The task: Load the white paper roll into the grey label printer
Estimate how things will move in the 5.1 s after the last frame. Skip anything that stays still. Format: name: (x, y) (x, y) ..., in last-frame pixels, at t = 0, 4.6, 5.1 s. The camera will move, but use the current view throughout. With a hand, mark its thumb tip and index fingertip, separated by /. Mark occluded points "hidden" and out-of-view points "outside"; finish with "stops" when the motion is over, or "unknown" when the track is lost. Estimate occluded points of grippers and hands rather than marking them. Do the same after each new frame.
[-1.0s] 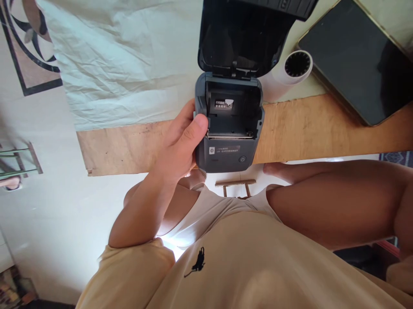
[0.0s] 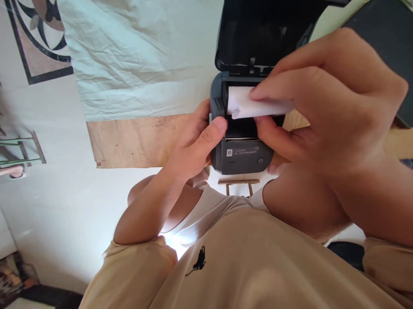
grey label printer: (243, 123) (249, 114) (249, 114)
left hand: (222, 104)/(238, 105) (230, 92)/(243, 86) (228, 95)/(248, 97)

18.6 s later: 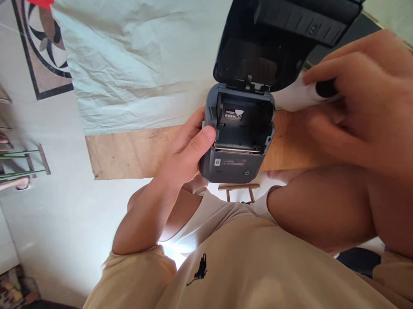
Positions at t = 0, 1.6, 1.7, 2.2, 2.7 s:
grey label printer: (239, 129) (236, 133) (236, 133) (229, 130) (239, 133)
white paper roll: (306, 94) (262, 108) (261, 106) (248, 135) (238, 158)
left hand: (210, 118)/(236, 115) (218, 138)/(225, 110) (219, 138)/(225, 110) (226, 150)/(222, 109) (225, 160)/(221, 111)
right hand: (319, 114)/(305, 80) (275, 126)/(256, 95) (275, 124)/(259, 98) unknown

